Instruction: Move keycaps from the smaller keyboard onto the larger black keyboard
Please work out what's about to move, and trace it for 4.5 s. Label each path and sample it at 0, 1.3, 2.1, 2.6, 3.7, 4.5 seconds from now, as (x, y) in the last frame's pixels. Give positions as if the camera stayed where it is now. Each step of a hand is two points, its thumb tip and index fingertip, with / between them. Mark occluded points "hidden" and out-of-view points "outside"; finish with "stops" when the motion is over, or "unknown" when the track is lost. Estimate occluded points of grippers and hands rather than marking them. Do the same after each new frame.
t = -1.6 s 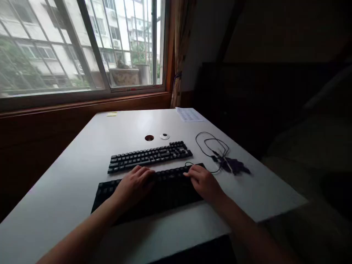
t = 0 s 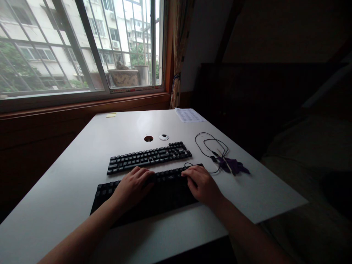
right hand: (191, 178)/(182, 175) (179, 187)/(172, 177) (174, 193)/(169, 178) (172, 195)/(168, 178) (182, 187)/(177, 172) (185, 183)/(177, 174)

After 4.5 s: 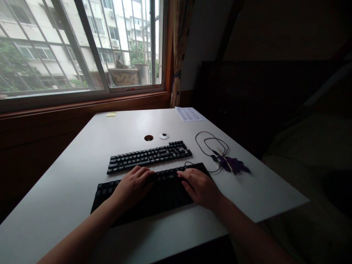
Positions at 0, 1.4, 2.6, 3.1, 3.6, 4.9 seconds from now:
right hand: (185, 182)/(177, 174) (186, 182)/(178, 176) (212, 163)/(205, 160) (194, 157)/(188, 154) (177, 144)/(172, 140) (169, 140)/(165, 139)

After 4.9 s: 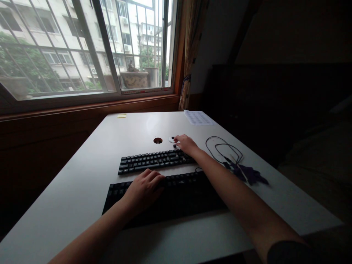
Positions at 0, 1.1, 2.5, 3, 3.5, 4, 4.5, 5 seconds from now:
black keycap: (175, 146) (197, 170) (198, 176) stops
right hand: (177, 144)/(174, 142) (200, 171)/(197, 169) (202, 180)/(200, 181) (202, 173)/(200, 167) (198, 176)/(197, 171) (198, 176)/(197, 170) (201, 175)/(198, 169) (202, 176)/(198, 168)

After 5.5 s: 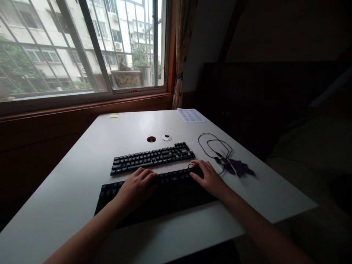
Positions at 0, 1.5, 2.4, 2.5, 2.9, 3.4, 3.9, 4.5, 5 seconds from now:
right hand: (193, 172)/(191, 163) (193, 172)/(191, 163) (194, 171)/(191, 163) (194, 171)/(192, 162) (194, 172)/(191, 163) (194, 172)/(191, 162) (197, 169)/(193, 162) (184, 145)/(180, 143) (181, 146)/(176, 144)

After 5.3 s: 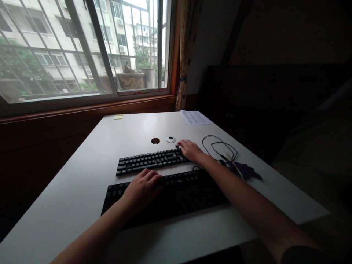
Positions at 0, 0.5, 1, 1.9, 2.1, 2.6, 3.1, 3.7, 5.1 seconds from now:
black keycap: (177, 147) (175, 145) (175, 146) (185, 152) (193, 164) (203, 172) stops
right hand: (182, 147)/(177, 145) (179, 143)/(175, 141) (176, 145)/(173, 142) (187, 156)/(183, 150) (195, 165)/(191, 159) (206, 174)/(201, 170) (206, 175)/(201, 171) (206, 175)/(200, 170) (205, 176)/(200, 174)

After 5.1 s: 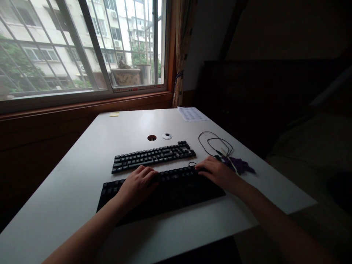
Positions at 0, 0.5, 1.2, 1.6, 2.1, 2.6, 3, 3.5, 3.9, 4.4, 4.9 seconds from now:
right hand: (200, 171)/(196, 169) (198, 166)/(195, 161) (195, 168)/(193, 165) (195, 168)/(192, 164) (198, 167)/(194, 162) (199, 169)/(195, 160) stops

